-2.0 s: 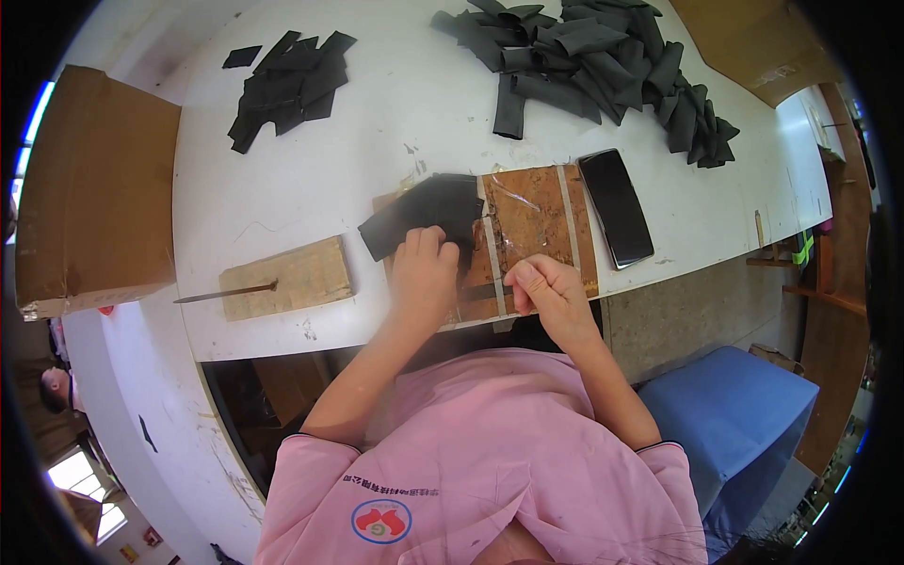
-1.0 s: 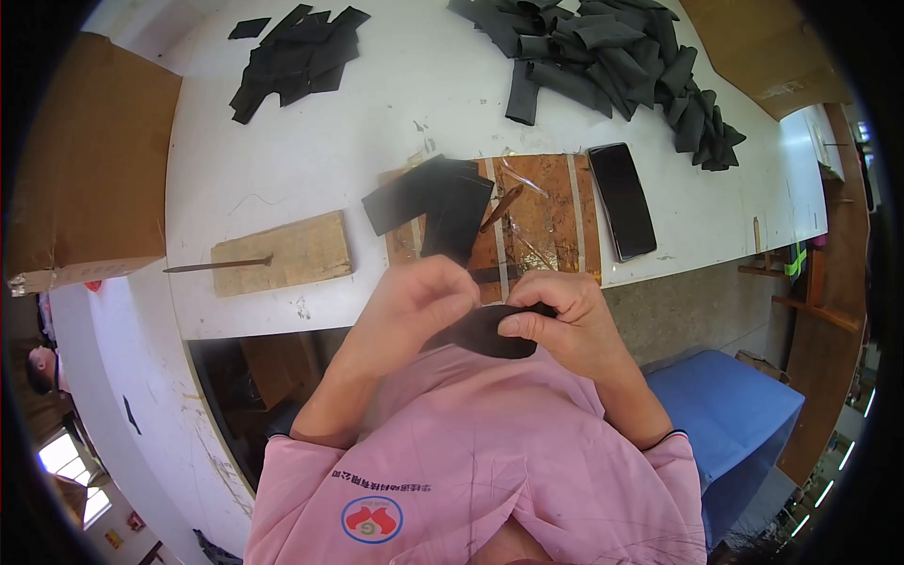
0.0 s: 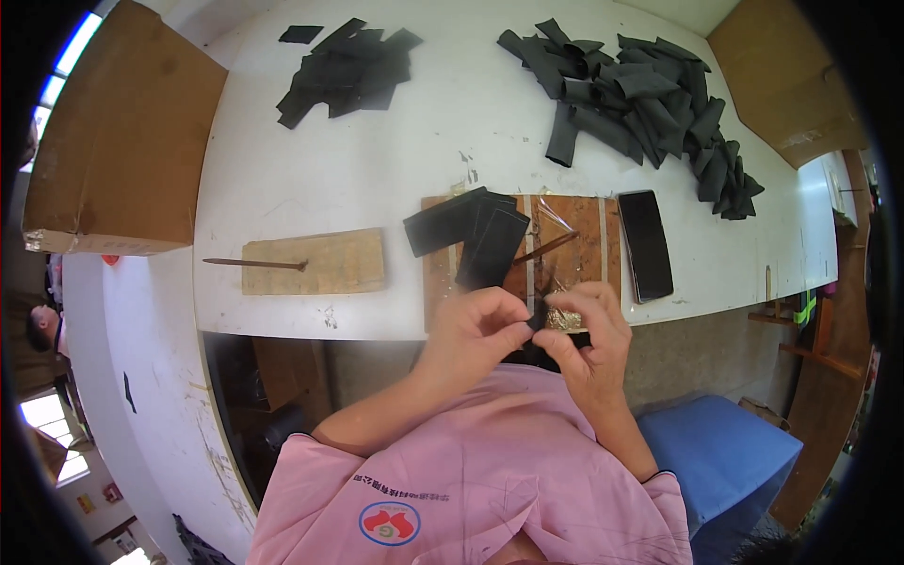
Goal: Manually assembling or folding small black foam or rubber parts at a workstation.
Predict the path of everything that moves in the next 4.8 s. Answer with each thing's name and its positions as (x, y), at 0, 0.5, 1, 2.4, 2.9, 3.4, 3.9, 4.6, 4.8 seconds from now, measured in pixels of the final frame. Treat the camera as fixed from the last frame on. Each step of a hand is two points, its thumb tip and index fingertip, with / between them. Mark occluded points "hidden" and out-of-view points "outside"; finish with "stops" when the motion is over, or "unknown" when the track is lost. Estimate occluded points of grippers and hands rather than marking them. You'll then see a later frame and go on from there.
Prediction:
black fabric sleeve: (541, 322) (531, 277) (538, 271) (526, 227) (546, 253) (526, 233) (559, 253) (535, 236) (554, 245)
left hand: (527, 330)/(526, 324) (524, 287)/(514, 271) (503, 287)/(509, 269) (497, 212)/(522, 195) (531, 211)/(523, 178) (517, 173)/(516, 163) (533, 250)/(551, 222) (536, 234)/(543, 223) (570, 263)/(575, 239)
right hand: (549, 323)/(560, 303) (546, 297)/(552, 279) (536, 299)/(530, 314) (572, 237)/(570, 261) (574, 227)/(570, 239) (541, 212)/(538, 234) (569, 213)/(557, 229) (533, 266)/(548, 257) (538, 266)/(547, 252)

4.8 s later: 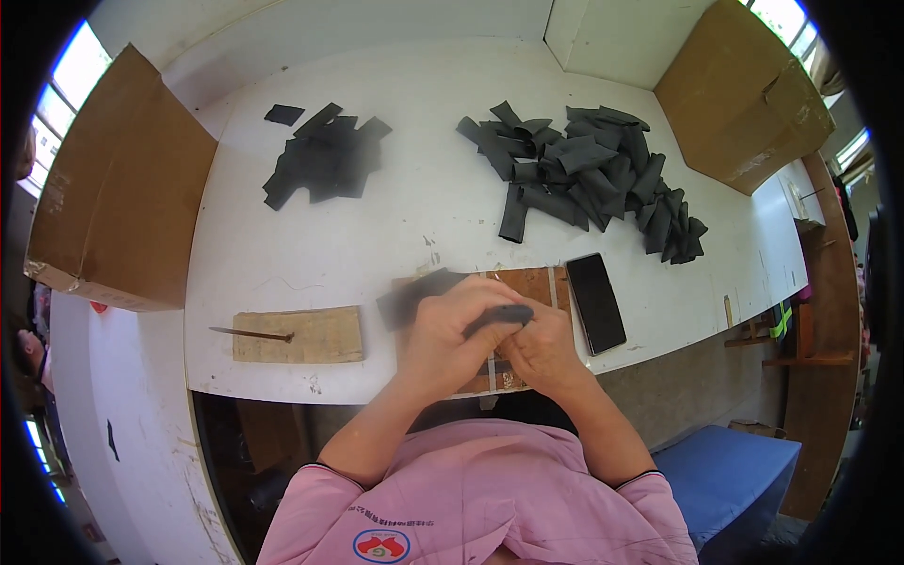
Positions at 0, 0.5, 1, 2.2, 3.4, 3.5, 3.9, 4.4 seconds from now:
black fabric sleeve: (500, 316) (499, 321) (481, 316) (503, 337) (474, 318) (471, 319) (496, 320) (490, 301)
left hand: (511, 330)/(514, 311) (499, 325)/(513, 303) (490, 320)/(499, 305) (534, 343)/(530, 319) (479, 316)/(476, 301) (471, 309)/(470, 297) (496, 327)/(498, 301) (455, 336)/(455, 316)
right hand: (491, 334)/(497, 322) (484, 337)/(493, 326) (485, 333)/(494, 323) (496, 337)/(494, 316) (485, 331)/(501, 321) (487, 329)/(501, 320) (519, 343)/(517, 331) (493, 323)/(505, 320)

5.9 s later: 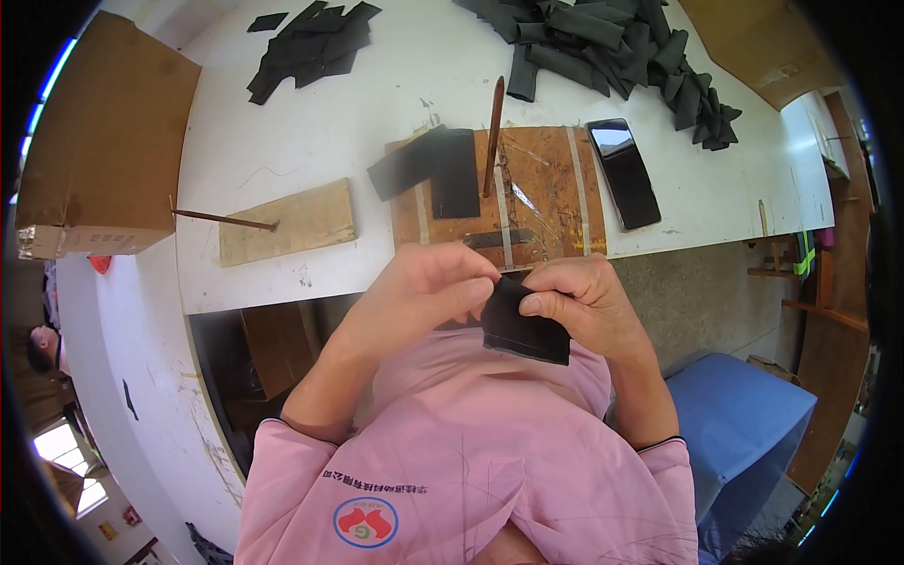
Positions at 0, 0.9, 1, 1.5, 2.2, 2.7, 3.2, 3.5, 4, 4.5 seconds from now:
black fabric sleeve: (524, 323) (505, 194) (517, 181) (511, 220) (505, 159) (472, 130) (501, 149) (463, 135) (511, 142) (468, 146)
left hand: (488, 283)/(496, 280) (469, 233)/(464, 220) (480, 250)/(472, 220) (482, 255)/(478, 212) (478, 169)/(471, 136) (430, 117)/(452, 93) (480, 151)/(486, 116) (428, 145)/(428, 140) (523, 160)/(521, 141) (412, 103)/(429, 104)
right hand: (519, 307)/(524, 302) (506, 239)/(509, 228) (504, 241)/(508, 232) (509, 231)/(509, 247) (521, 130)/(536, 150) (493, 113)/(502, 141) (513, 151)/(510, 152) (484, 177)/(522, 168) (499, 181)/(500, 172) (484, 173)/(501, 170)

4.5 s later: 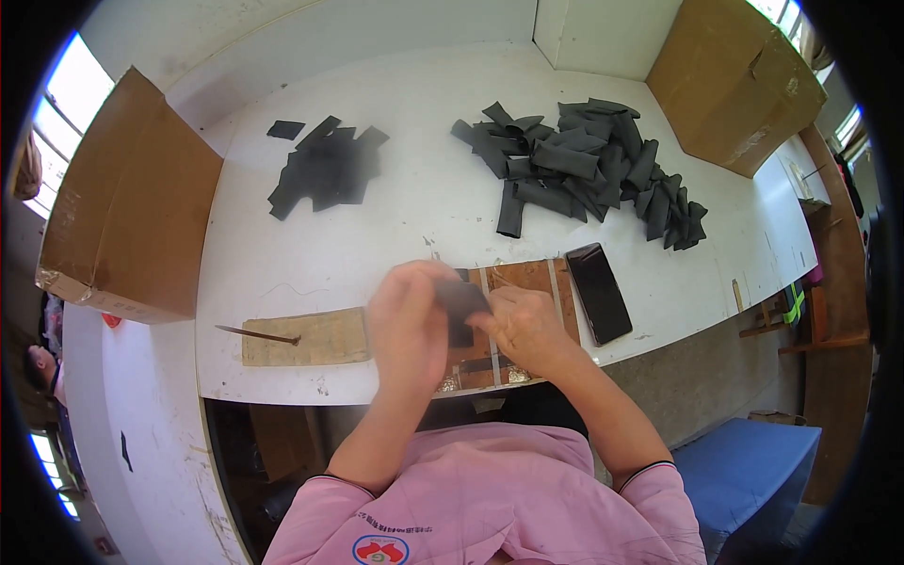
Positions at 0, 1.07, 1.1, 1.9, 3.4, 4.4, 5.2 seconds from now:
black fabric sleeve: (460, 299) (595, 165) stops
black fabric sleeve: (460, 333) (450, 302) (450, 303) (456, 301) (503, 412) (477, 335) (484, 359)
left hand: (419, 278)/(431, 277) (447, 349)/(452, 341) (447, 352)/(451, 343) (457, 343)/(452, 337) (465, 403)/(468, 402) (457, 354)/(457, 353) (470, 391)/(474, 355)
right hand: (474, 317)/(488, 312) (497, 349)/(504, 350) (496, 353)/(504, 351) (504, 358)/(506, 350) (490, 408)/(494, 404) (479, 359)/(483, 350) (488, 367)/(492, 373)

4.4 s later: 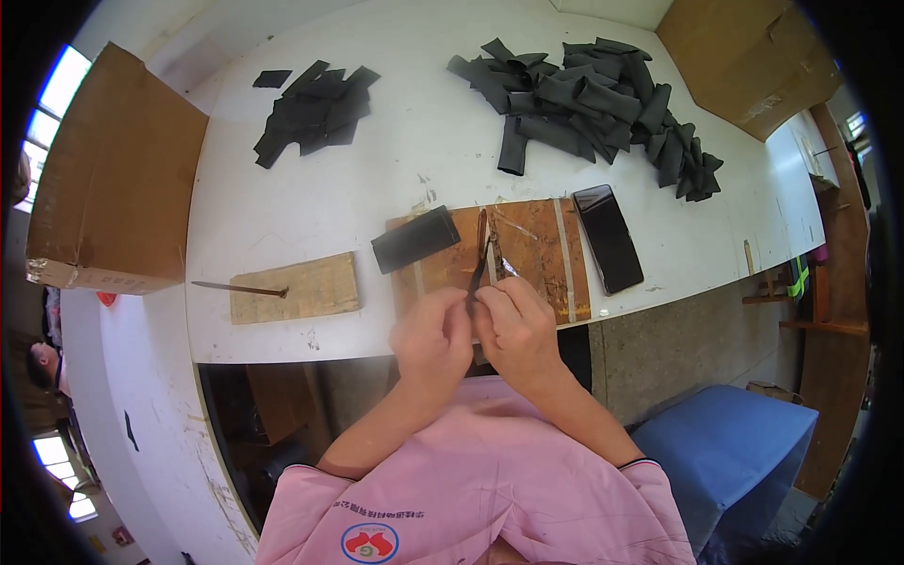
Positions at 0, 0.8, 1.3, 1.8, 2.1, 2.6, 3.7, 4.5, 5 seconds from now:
black fabric sleeve: (477, 280) (486, 306) (486, 282) (452, 361) (485, 235) (471, 246) (505, 242) (469, 238) (557, 187)
left hand: (456, 300)/(455, 300) (470, 343)/(475, 302) (466, 303)/(463, 292) (371, 375)/(467, 253) (442, 222)/(469, 197) (454, 239)/(440, 201) (501, 229)/(501, 229) (420, 218)/(437, 211) (411, 224)/(403, 206)
right hand: (480, 307)/(485, 296) (490, 316)/(495, 323) (504, 307)/(511, 307) (472, 282)/(485, 290) (488, 227)/(491, 248) (482, 229)/(481, 245) (483, 263)/(485, 252) (471, 265)/(492, 261) (521, 253)/(509, 271)

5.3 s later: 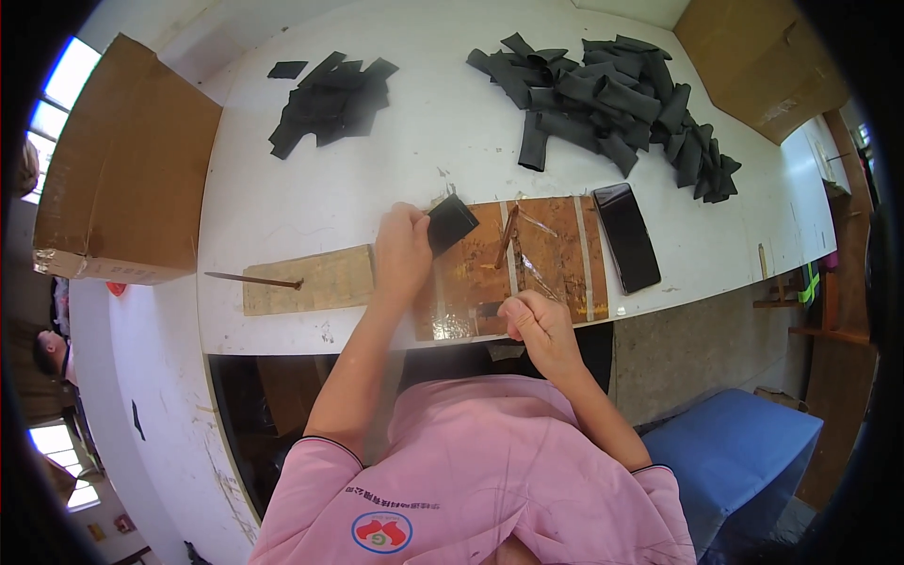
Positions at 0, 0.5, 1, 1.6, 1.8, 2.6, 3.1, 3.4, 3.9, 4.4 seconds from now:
black fabric sleeve: (444, 227) (452, 233) (508, 293) (529, 311) (523, 317) (518, 318) (520, 324) (515, 323) (508, 332) (515, 320)
left hand: (429, 227)/(417, 218) (430, 229)/(424, 231) (487, 323)/(494, 309) (491, 330)/(489, 321) (515, 327)/(506, 323) (508, 328)/(506, 325) (501, 312)/(501, 305) (494, 318)/(496, 318) stops
right hand: (511, 301)/(505, 317) (506, 327)/(503, 331) (512, 304)/(509, 303) (529, 306)/(540, 311) (537, 318)/(536, 310) (537, 320)/(533, 304) (505, 330)/(510, 322) (507, 330)/(517, 328) (525, 334)/(522, 325) (501, 338)/(515, 301)

